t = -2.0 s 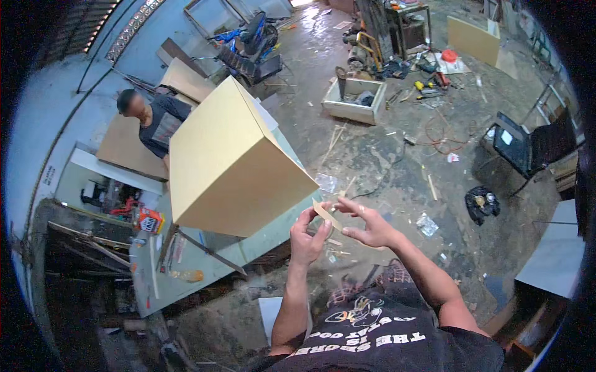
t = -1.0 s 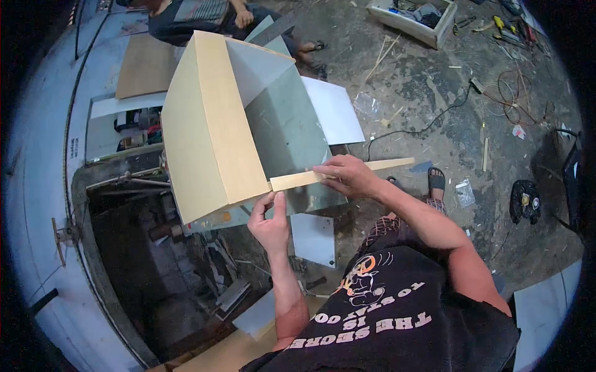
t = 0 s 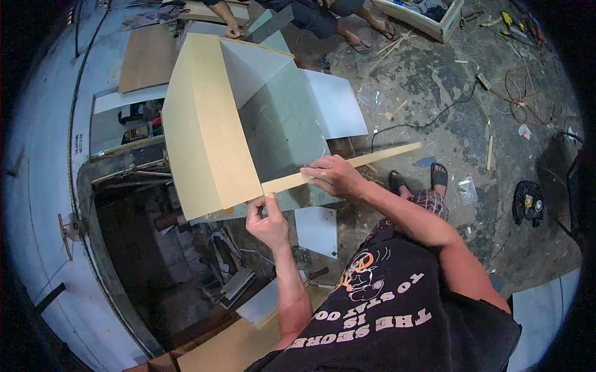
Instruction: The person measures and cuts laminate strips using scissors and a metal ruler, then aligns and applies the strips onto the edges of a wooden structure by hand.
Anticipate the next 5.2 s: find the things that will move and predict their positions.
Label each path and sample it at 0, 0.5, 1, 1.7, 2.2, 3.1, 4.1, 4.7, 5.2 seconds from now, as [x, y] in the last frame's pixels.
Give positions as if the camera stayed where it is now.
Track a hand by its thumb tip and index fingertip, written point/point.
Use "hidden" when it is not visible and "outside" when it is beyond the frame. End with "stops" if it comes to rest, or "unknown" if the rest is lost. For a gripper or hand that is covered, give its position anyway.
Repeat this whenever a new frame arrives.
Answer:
light wood-grain laminate strip: [341, 166] [334, 170] [335, 170] [324, 178] [325, 182] [324, 183] [343, 199] [351, 160] hidden
left hand: [268, 194]/[270, 198] [266, 197]/[269, 201] [269, 190]/[206, 203] [258, 192]/[206, 202] [259, 194]/[203, 208] [261, 193]/[203, 208] [277, 199]/[202, 214] [293, 165]/[245, 171] [281, 151]/[248, 153]
right hand: [314, 183]/[303, 171] [311, 184]/[300, 173] [310, 186]/[299, 175] [305, 193]/[299, 175] [338, 177]/[331, 165] [336, 183]/[329, 165] [353, 169]/[344, 155] [351, 177]/[343, 146] [345, 172]/[328, 151]

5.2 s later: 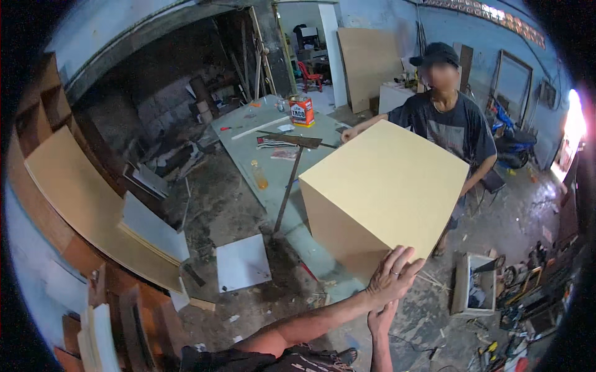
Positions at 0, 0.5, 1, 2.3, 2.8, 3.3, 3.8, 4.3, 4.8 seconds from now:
light wood-grain laminate strip: hidden hidden hidden [361, 261] [361, 261] [359, 260] [357, 261] [361, 295] [392, 302]
green-handled scissors: hidden [391, 101] [391, 101] [383, 313] [324, 274] [334, 257] [330, 258] [337, 262] [334, 293]
left hand: [414, 274]/[421, 258] [392, 297]/[407, 264] [367, 224]/[371, 207] [420, 318]/[419, 330] [385, 291]/[381, 279] [372, 285]/[371, 279] [371, 285]/[369, 280] [372, 287]/[370, 284] [391, 305]/[389, 303]
right hand: [374, 305]/[389, 288] [380, 338]/[394, 329] [417, 348]/[429, 343] [385, 323]/[407, 319] [344, 307]/[349, 297] [375, 302]/[358, 290] [369, 297]/[355, 294] [376, 300]/[358, 296] [364, 313]/[362, 313]

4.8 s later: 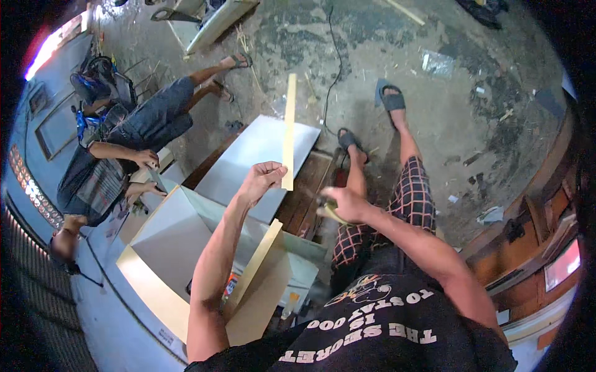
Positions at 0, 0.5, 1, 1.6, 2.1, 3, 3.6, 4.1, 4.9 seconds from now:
light wood-grain laminate strip: [290, 133] [344, 107] [190, 127] [175, 190] [86, 126] [67, 126] [84, 166] [77, 170] [85, 183]
green-handled scissors: [331, 209] [426, 148] [506, 231] [481, 248] [528, 85] hidden [93, 49] [90, 57] [81, 178]
left hand: [284, 170]/[285, 172] [359, 131]/[357, 108] [411, 123]/[404, 79] [357, 81]/[354, 39] outside outside [122, 70]/[132, 60] [110, 97]/[118, 90] [111, 107]/[114, 99]
right hand: [317, 212]/[322, 198] [404, 164]/[402, 144] [486, 177]/[500, 126] [434, 166]/[431, 96] [427, 18]/[411, 4] outside [126, 44]/[144, 39] [117, 49]/[129, 48] [93, 167]/[95, 160]

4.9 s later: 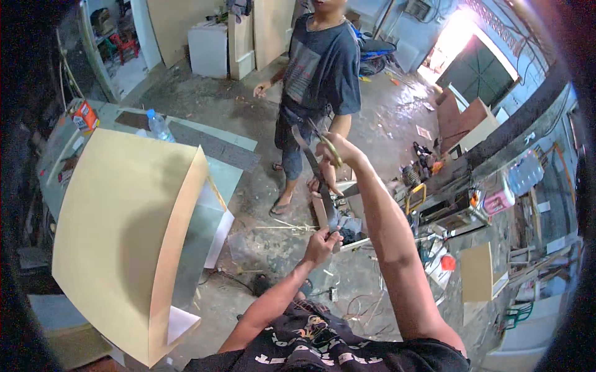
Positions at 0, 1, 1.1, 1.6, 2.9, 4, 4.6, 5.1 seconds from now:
light wood-grain laminate strip: [319, 181] [317, 196] [317, 188] [317, 188] hidden hidden hidden hidden
green-handled scissors: [326, 144] [330, 201] [361, 241] [323, 265] hidden [109, 286] [116, 256] hidden
long laminate strip with dark backing: hidden hidden hidden hidden [88, 232] [88, 232] [85, 225] [85, 250]
left hand: [337, 232]/[339, 229] [331, 233]/[311, 217] [318, 244]/[302, 229] [236, 230]/[229, 219] [188, 369]/[188, 363] [113, 343]/[113, 341] [108, 319]/[110, 317] [95, 296]/[96, 290]
right hand: [316, 148]/[318, 146] [325, 201]/[322, 191] [352, 236]/[347, 231] [314, 269]/[312, 265] [254, 317]/[257, 319] [105, 291]/[105, 278] [97, 236]/[100, 222] [96, 267]/[100, 257]

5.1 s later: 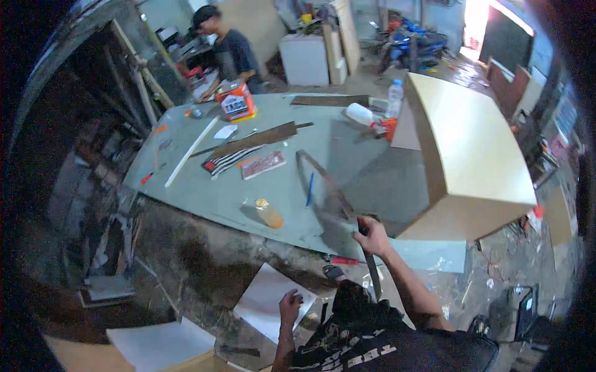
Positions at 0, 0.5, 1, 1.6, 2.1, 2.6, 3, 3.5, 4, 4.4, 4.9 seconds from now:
long laminate strip with dark backing: [349, 212] [408, 263] [515, 261] [533, 223] [515, 175] [497, 142] [481, 144] [478, 147] [473, 144] stops
left hand: [296, 298]/[294, 291] [394, 232]/[390, 211] [529, 247]/[528, 235] [542, 193]/[537, 185] [515, 143]/[510, 143] [483, 137]/[479, 139] [474, 139]/[469, 140] [469, 134]/[466, 136] [469, 129]/[466, 131] stops
right hand: [352, 236]/[354, 223] [433, 324]/[437, 309] [490, 328]/[495, 318] [516, 287]/[513, 282] [516, 228]/[512, 231] [488, 150]/[482, 136] [476, 151]/[471, 143] [469, 152]/[465, 143] [465, 151]/[462, 141] [465, 151]/[462, 143] [469, 140]/[467, 128]

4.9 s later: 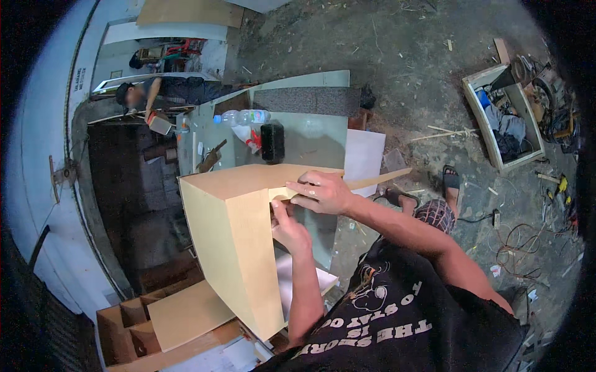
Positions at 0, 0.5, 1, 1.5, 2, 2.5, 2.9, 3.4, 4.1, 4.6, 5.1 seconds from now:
long laminate strip with dark backing: [345, 186] [351, 181] [338, 178] [340, 174] [332, 173] [335, 174] [339, 193] [340, 193] [337, 195] stops
left hand: [277, 202]/[275, 195] [244, 240]/[224, 209] [243, 212]/[240, 190] [243, 216]/[238, 192] [242, 215]/[236, 188] [243, 216]/[231, 190] [251, 239]/[241, 209] [255, 239]/[239, 208] [259, 239]/[245, 208] [257, 237]/[248, 207] [252, 239]/[237, 207]
right hand: [298, 202]/[289, 186] [287, 201]/[280, 185] [283, 203]/[277, 186] [282, 205]/[277, 186] [280, 204]/[275, 185] [306, 198]/[307, 168] [351, 199]/[351, 175] [355, 188]/[352, 183] [353, 186]/[350, 177] [340, 197]/[337, 182] [337, 193]/[337, 177]

